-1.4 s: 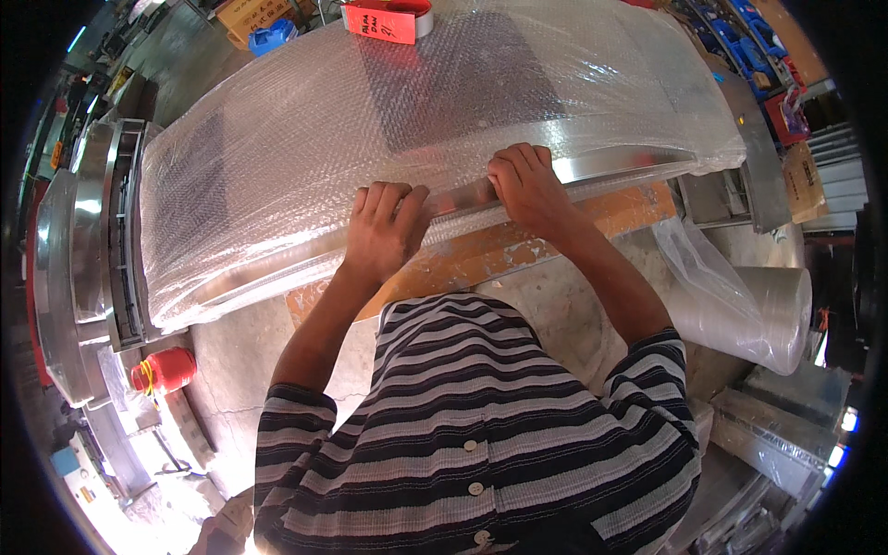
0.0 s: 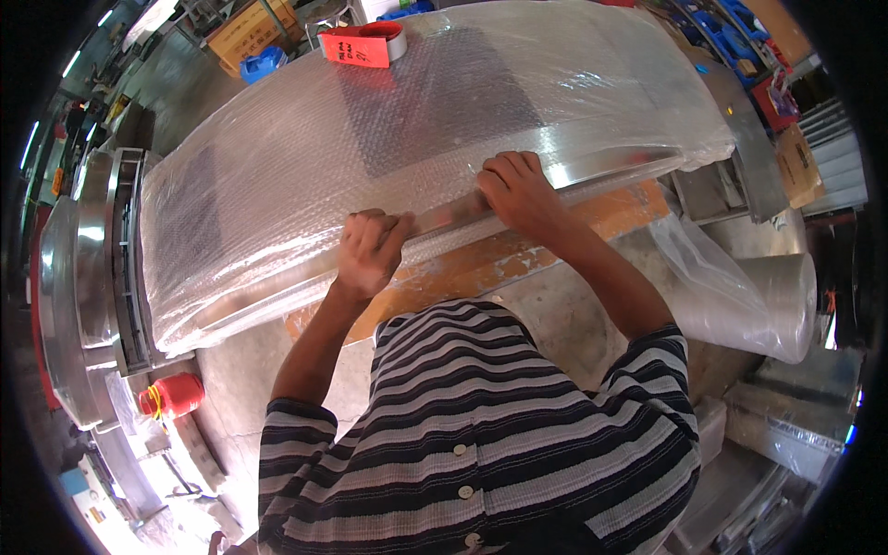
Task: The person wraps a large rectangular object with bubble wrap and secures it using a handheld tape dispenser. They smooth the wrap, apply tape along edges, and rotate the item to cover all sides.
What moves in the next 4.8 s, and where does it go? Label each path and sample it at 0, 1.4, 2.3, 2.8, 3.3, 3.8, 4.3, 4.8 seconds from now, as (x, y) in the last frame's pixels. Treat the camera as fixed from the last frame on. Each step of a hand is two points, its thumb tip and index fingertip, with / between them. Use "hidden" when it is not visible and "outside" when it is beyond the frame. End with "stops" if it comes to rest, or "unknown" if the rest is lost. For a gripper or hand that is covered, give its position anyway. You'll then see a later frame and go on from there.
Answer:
red handheld tape dispenser: (358, 49) (358, 49) (346, 44) (445, 145) (442, 174) (472, 229) (480, 280) (474, 284)
left hand: (397, 240)/(411, 214) (418, 237)/(418, 221) (450, 246)/(454, 208) (460, 260)/(466, 224) (456, 268)/(462, 240) (447, 266)/(445, 254) (435, 257)/(435, 244) (424, 250)/(430, 238)
right hand: (489, 193)/(482, 181) (477, 211)/(468, 183) (356, 51)/(379, 34) (459, 124)/(465, 154) (443, 161)/(450, 193) (472, 208)/(474, 233) (489, 273)/(486, 310) (484, 279)/(479, 308)

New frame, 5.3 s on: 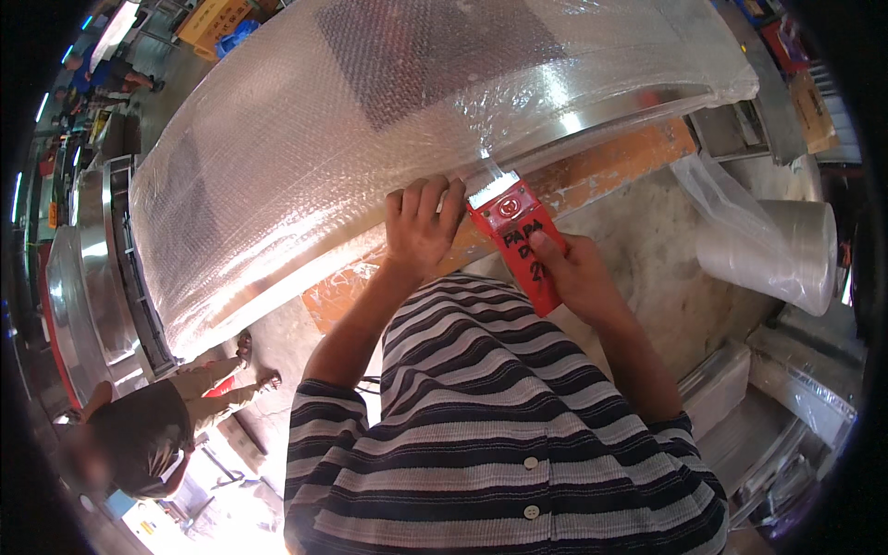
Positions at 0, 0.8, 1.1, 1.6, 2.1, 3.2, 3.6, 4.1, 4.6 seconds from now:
red handheld tape dispenser: (519, 239) (525, 250) (523, 254) (525, 267) (523, 269) (478, 234) (488, 260) (485, 341) (421, 337)
left hand: (453, 202)/(456, 184) (455, 198)/(464, 178) (451, 184)/(457, 177) (451, 178)/(451, 176) (460, 174)/(447, 121) (431, 210)/(473, 190) (425, 194)/(465, 176) (432, 247)/(436, 227) (277, 283)/(269, 268)
right hand: (534, 234)/(527, 264) (540, 244)/(531, 271) (539, 247)/(534, 273) (536, 258)/(531, 281) (531, 265)/(528, 282) (469, 221)/(473, 229) (476, 247)/(492, 247) (483, 336)/(486, 335) (438, 338)/(433, 335)

